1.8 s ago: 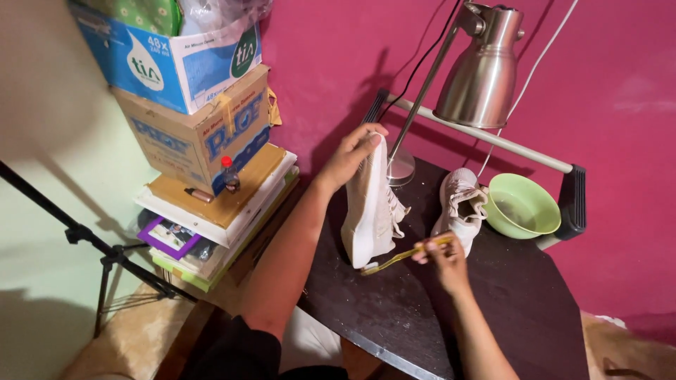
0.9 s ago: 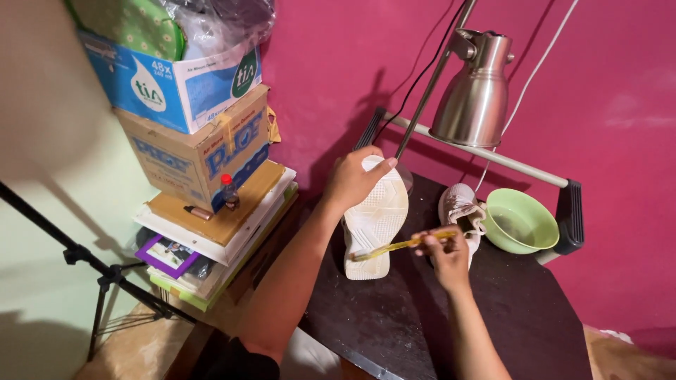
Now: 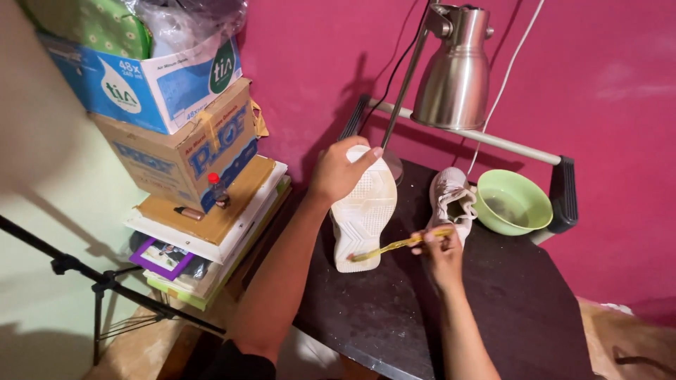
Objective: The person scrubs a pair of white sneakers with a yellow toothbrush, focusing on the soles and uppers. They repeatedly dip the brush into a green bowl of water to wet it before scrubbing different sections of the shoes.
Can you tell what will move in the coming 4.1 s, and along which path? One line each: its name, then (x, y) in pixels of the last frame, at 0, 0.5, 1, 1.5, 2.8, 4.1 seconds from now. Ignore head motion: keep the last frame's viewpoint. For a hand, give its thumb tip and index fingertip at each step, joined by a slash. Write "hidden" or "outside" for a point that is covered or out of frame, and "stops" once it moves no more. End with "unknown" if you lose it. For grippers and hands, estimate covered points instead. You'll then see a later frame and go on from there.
white sneaker: (362, 209) (369, 210) (365, 205) (360, 204) (364, 206) (382, 218)
yellow toothbrush: (401, 244) (392, 248) (389, 248) (405, 243) (402, 244) (432, 230)
left hand: (381, 150)/(372, 147) (390, 151)/(380, 150) (382, 143)/(372, 142) (374, 139)/(364, 138) (380, 143)/(371, 139) (392, 195)/(412, 160)
right hand: (428, 232)/(433, 233) (415, 237)/(420, 235) (409, 236)/(412, 236) (430, 233)/(433, 228) (424, 231)/(426, 229) (467, 227)/(469, 227)

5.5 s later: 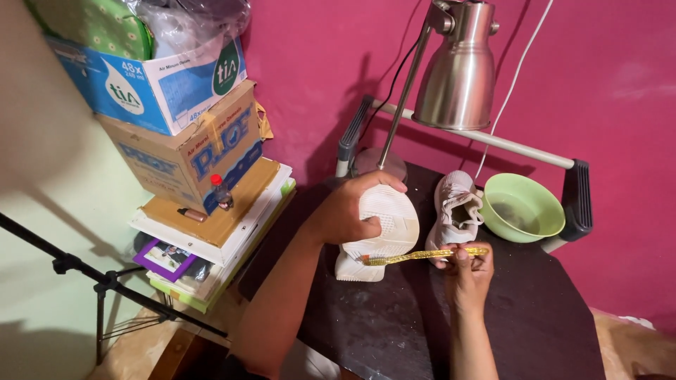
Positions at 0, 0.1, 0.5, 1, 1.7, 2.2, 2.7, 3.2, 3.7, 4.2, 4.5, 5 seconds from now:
yellow toothbrush: (425, 254) (424, 255) (424, 255) (424, 255) (428, 249) (448, 247) (428, 253) (411, 257) (411, 257) (420, 251) (418, 251) (415, 248)
left hand: (377, 223)/(402, 188) (370, 223)/(400, 192) (370, 224)/(399, 192) (375, 227)/(404, 193) (383, 208)/(405, 178) (394, 203)/(409, 170) (386, 207)/(411, 177) (374, 205)/(403, 177) (371, 202)/(400, 172) (369, 195)/(393, 168) (376, 198)/(401, 169) (383, 203)/(413, 175)
right hand: (464, 250)/(466, 246) (462, 250)/(464, 249) (464, 251)/(467, 251) (464, 251)/(467, 250) (464, 250)/(469, 251) (491, 249)/(493, 248) (466, 254)/(470, 252) (442, 255)/(446, 252) (443, 257)/(447, 255) (455, 254)/(458, 253) (453, 254)/(457, 253) (450, 258)/(454, 256)

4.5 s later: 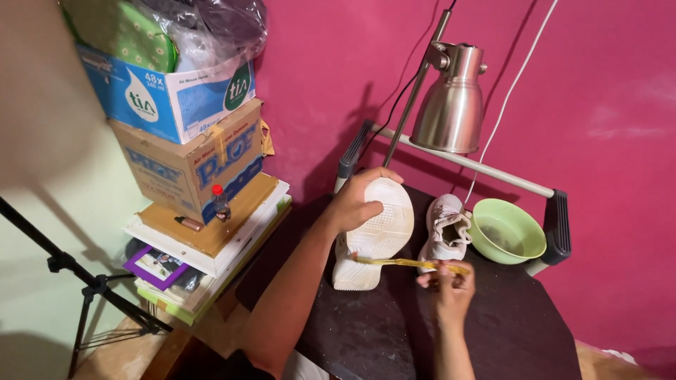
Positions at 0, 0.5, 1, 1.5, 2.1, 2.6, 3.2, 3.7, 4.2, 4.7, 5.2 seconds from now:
yellow toothbrush: (410, 263) (408, 259) (417, 262) (413, 259) (406, 265) (406, 266) (408, 262) (406, 262) (418, 264) (428, 261) (422, 262)
left hand: (375, 207)/(399, 182) (380, 212)/(408, 189) (372, 210)/(394, 183) (369, 209)/(391, 184) (366, 207)/(390, 183) (359, 208)/(383, 178) (368, 214)/(393, 183) (362, 216)/(384, 185) (377, 210)/(387, 185) (385, 222)/(399, 189) (387, 223)/(400, 189)
right hand: (443, 267)/(446, 266) (440, 269)/(443, 268) (451, 266)/(452, 265) (447, 262)/(448, 263) (434, 263)/(436, 264) (437, 265)/(441, 265) (444, 262)/(443, 262) (442, 261)/(443, 261) (453, 266)/(455, 265) (468, 264)/(468, 262) (460, 263)/(461, 261)

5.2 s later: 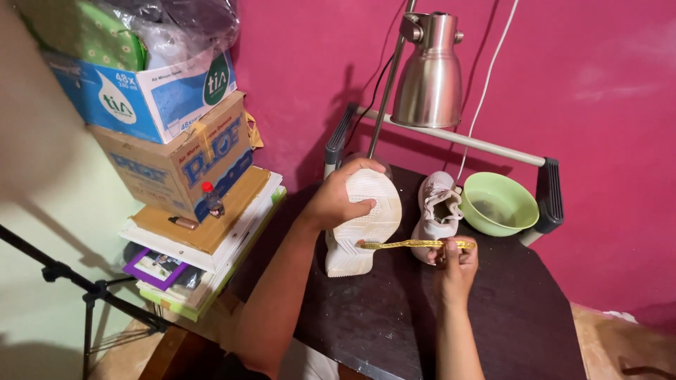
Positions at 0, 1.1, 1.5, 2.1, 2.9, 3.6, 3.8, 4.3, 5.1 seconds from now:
yellow toothbrush: (415, 243) (410, 244) (419, 243) (427, 239) (433, 238) (414, 241) (419, 239) (413, 244) (421, 244)
left hand: (373, 206)/(383, 171) (364, 208)/(380, 171) (365, 205)/(379, 170) (356, 197)/(378, 169) (359, 202)/(382, 173) (357, 197)/(359, 171) (358, 202)/(360, 173) (364, 199)/(366, 171) (367, 201)/(374, 175)
right hand: (452, 241)/(453, 239) (447, 240)/(448, 241) (458, 240)/(459, 238) (462, 240)/(463, 241) (470, 243)/(472, 241) (454, 247)/(455, 246) (456, 245)/(455, 245) (447, 250)/(447, 247) (458, 249)/(458, 247)

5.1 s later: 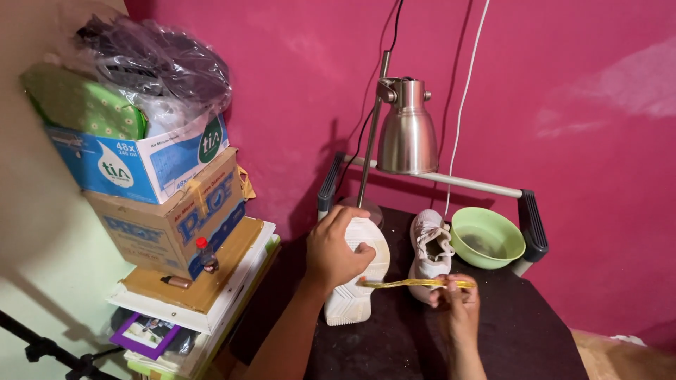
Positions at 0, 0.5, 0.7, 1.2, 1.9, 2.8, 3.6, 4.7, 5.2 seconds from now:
yellow toothbrush: (416, 282) (404, 288) (398, 288) (398, 287) (419, 281) (396, 298) (402, 295) stops
left hand: (360, 246)/(364, 220) (362, 236)/(372, 213) (361, 236)/(373, 211) (363, 238)/(371, 210) (364, 240)/(372, 212) (364, 239)/(366, 212) (371, 230)/(373, 207) (362, 232)/(368, 205) (352, 225)/(357, 198)
right hand: (451, 284)/(451, 281) (436, 287)/(439, 286) (433, 288)/(434, 288) (433, 286)/(435, 284) (456, 282)/(458, 279) (425, 288)/(429, 286) (432, 285)/(436, 285) (434, 283)/(437, 281) (434, 282)/(437, 279)

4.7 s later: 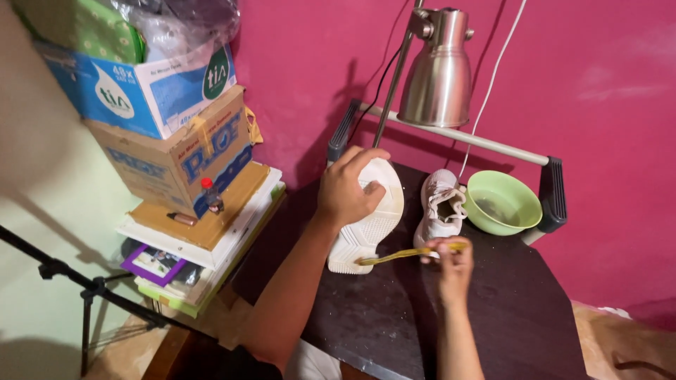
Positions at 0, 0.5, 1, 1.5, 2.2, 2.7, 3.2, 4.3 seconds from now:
yellow toothbrush: (411, 252) (413, 252) (415, 252) (414, 247) (429, 237) (428, 239) (430, 240) (451, 231)
left hand: (377, 184)/(386, 156) (366, 175)/(375, 147) (370, 179)/(379, 150) (374, 184)/(386, 154) (359, 192)/(381, 160) (365, 197)/(386, 167) (367, 200)/(390, 170) (357, 197)/(383, 164)
right hand: (443, 243)/(447, 241) (444, 242)/(447, 239) (447, 241)/(450, 239) (449, 241)/(452, 238) (467, 242)/(469, 238) (466, 242)/(468, 239) (469, 242)/(470, 239) (484, 247)/(489, 241)

